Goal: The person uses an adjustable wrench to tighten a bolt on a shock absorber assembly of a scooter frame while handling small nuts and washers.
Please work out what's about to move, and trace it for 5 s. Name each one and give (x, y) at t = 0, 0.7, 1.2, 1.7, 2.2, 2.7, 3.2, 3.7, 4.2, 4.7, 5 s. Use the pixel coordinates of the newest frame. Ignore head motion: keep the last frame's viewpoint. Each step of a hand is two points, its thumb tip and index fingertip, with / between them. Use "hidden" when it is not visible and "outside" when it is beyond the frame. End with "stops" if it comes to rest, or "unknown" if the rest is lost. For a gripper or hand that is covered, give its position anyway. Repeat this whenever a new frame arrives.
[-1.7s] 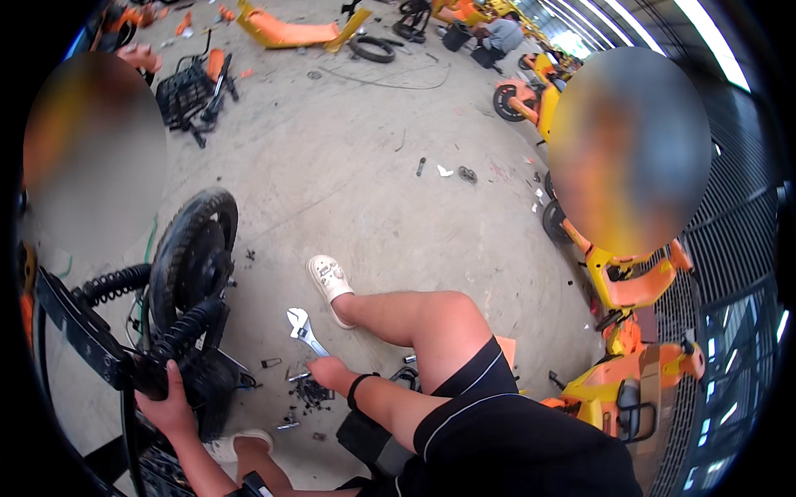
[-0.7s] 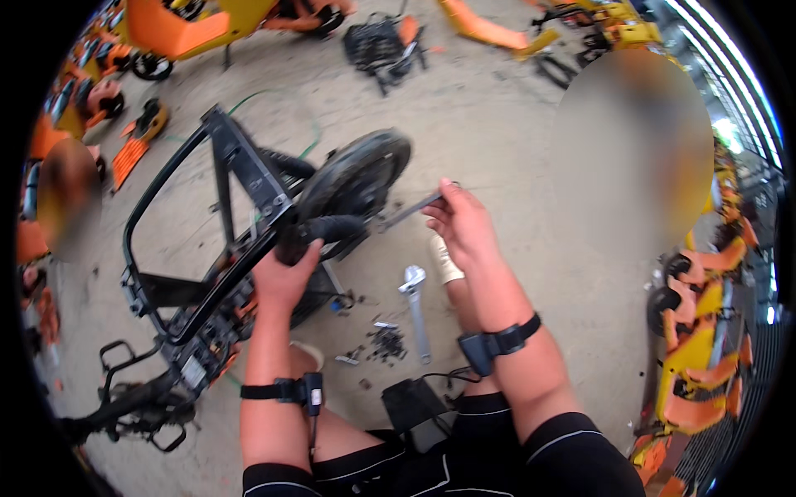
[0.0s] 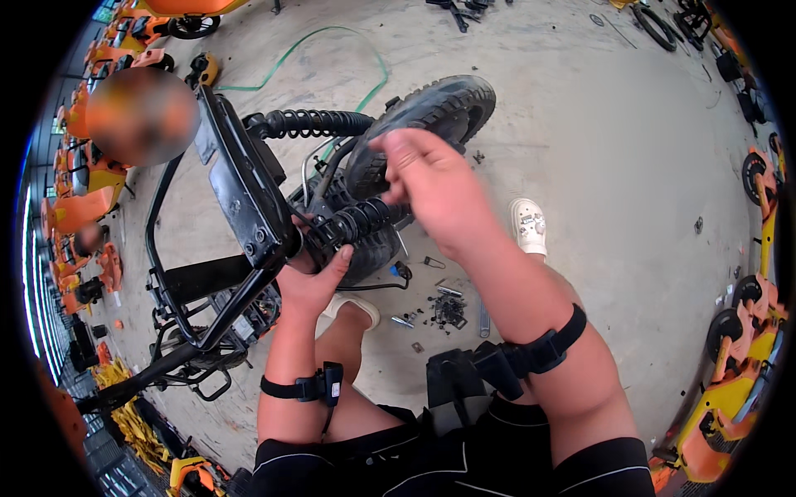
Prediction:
small thin dark spanner: (416, 209) (359, 254) (365, 268) (371, 280) hidden hidden hidden hidden hidden (459, 256) hidden
left hand: (346, 245)/(308, 216) (344, 261)/(325, 211) (358, 259)/(327, 209) (356, 252)/(325, 207) (353, 247)/(330, 218) (332, 240)/(312, 203) (330, 237)/(315, 200) (328, 243)/(316, 201) (329, 242)/(314, 200) (336, 229)/(323, 200) (325, 227)/(316, 203)
right hand: (390, 141)/(378, 153) (381, 255)/(375, 247) (377, 253)/(379, 245) (365, 257)/(369, 250) (359, 256)/(358, 252) (349, 260)/(352, 251) (356, 254)/(366, 245) (363, 254)/(377, 242) (381, 257)/(398, 246) (470, 264)/(475, 264) (457, 337)/(461, 338)

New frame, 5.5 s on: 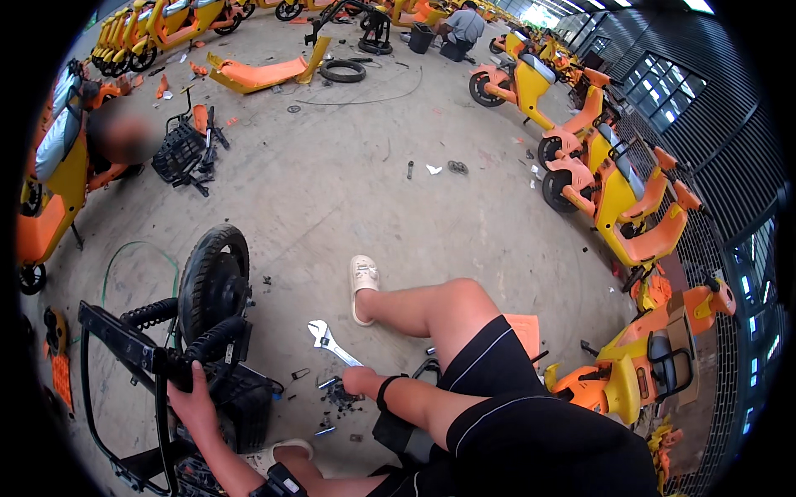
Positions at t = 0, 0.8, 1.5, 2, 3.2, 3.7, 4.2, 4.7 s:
large silver adjustable wrench: (342, 354) (342, 354) (337, 352) (329, 351) (222, 277) (204, 284) (192, 256) (193, 255)
left hand: (182, 371)/(167, 368) (183, 374)/(166, 370) (178, 373)/(163, 370) (192, 366)/(172, 359) (198, 357)/(186, 359) (212, 385)/(169, 373) stops
right hand: (342, 387)/(344, 386) (358, 343)/(362, 345) (347, 366)/(353, 356) (332, 355)/(340, 355) (217, 286)/(241, 287) (203, 328)/(223, 303) (207, 318)/(207, 288) (204, 319)/(208, 291)

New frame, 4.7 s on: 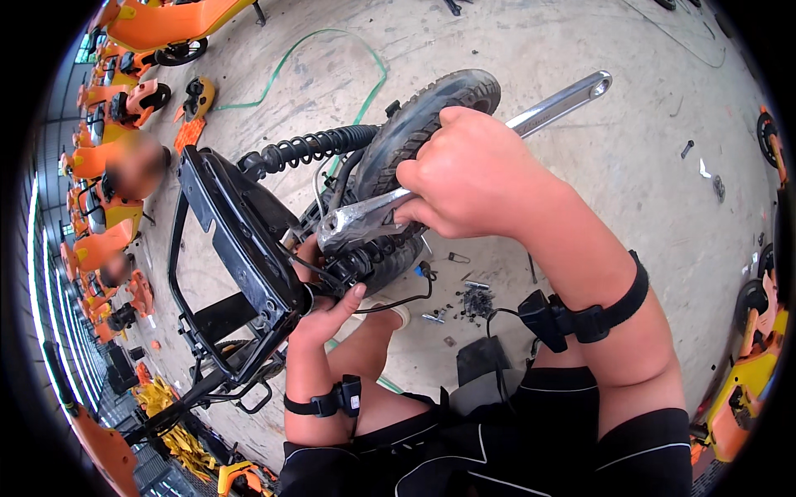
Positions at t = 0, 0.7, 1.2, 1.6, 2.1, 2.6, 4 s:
large silver adjustable wrench: (463, 164) (453, 159) (442, 155) (436, 156) (431, 156) (430, 154) (415, 173)
left hand: (365, 287)/(318, 233) (364, 281)/(319, 232) (363, 283)/(317, 235) (364, 284)/(317, 236) (361, 289)/(309, 241) (359, 289)/(297, 242) (360, 288)/(310, 242)
right hand: (414, 227)/(442, 187) (408, 222)/(435, 187) (406, 214)/(428, 181) (407, 204)/(430, 176) (404, 212)/(420, 177) (405, 212)/(421, 186) (409, 197)/(409, 190)

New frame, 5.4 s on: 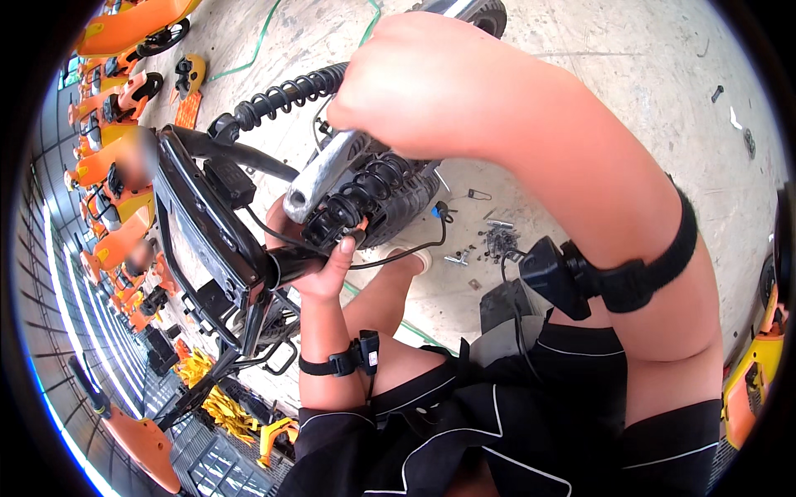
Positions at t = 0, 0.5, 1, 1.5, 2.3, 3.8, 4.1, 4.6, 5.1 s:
large silver adjustable wrench: (392, 93) (396, 115) (390, 121) (395, 118) (390, 114) (385, 118) (390, 122) stops
right hand: (395, 119)/(381, 117) (402, 127)/(373, 130) (400, 134)/(366, 144) (401, 135)/(365, 141) (398, 133)/(374, 133) (384, 139)/(362, 140) (394, 144)/(368, 146) (396, 141)/(361, 148) (400, 139)/(370, 146)

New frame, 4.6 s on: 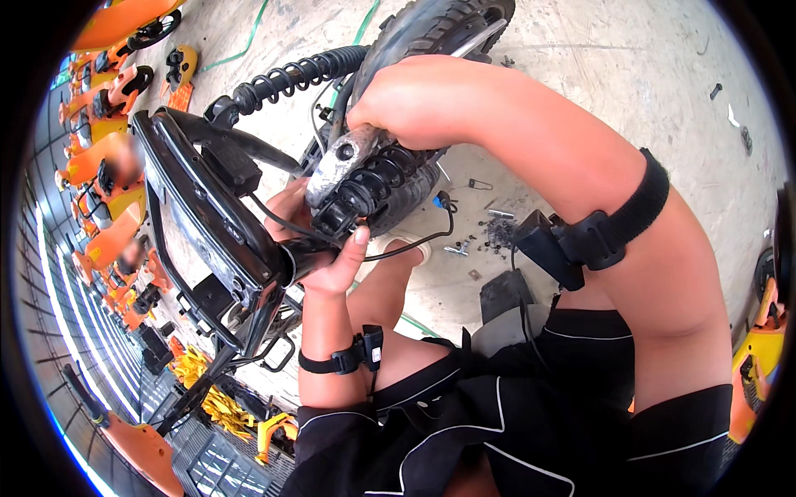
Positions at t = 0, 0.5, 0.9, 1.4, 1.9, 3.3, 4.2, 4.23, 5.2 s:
large silver adjustable wrench: (400, 106) (406, 104) (407, 104) (398, 108) (401, 106) (397, 107) (393, 100) (388, 102) (485, 89)
right hand: (409, 126)/(370, 134) (415, 124)/(381, 131) (415, 135)/(398, 121) (388, 147)/(373, 141) (381, 154)/(365, 136) (382, 151)/(365, 152) (399, 138)/(386, 138) (399, 141)/(386, 139) (411, 123)/(416, 115)

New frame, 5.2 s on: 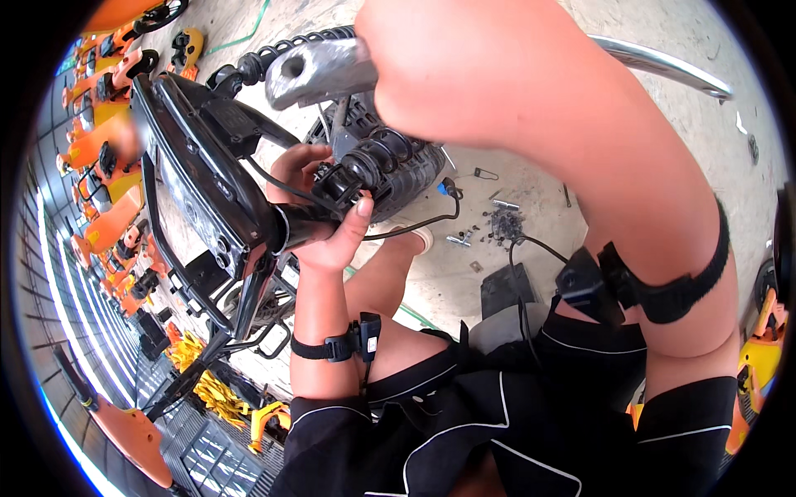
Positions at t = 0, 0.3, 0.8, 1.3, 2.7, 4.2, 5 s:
large silver adjustable wrench: (498, 56) (511, 79) (523, 114) (492, 168) (414, 245) (412, 301) (419, 305)
left hand: (372, 198)/(300, 150) (371, 197)/(313, 159) (368, 189)/(321, 152) (349, 201)/(307, 170) (435, 293)/(418, 281) (425, 306)/(448, 318) (430, 309)/(454, 312)
right hand: (420, 85)/(425, 81) (448, 89)/(455, 90) (471, 119)/(463, 102) (473, 176)/(431, 159) (400, 247)/(377, 237) (368, 262)/(376, 255) (366, 267)/(380, 254)

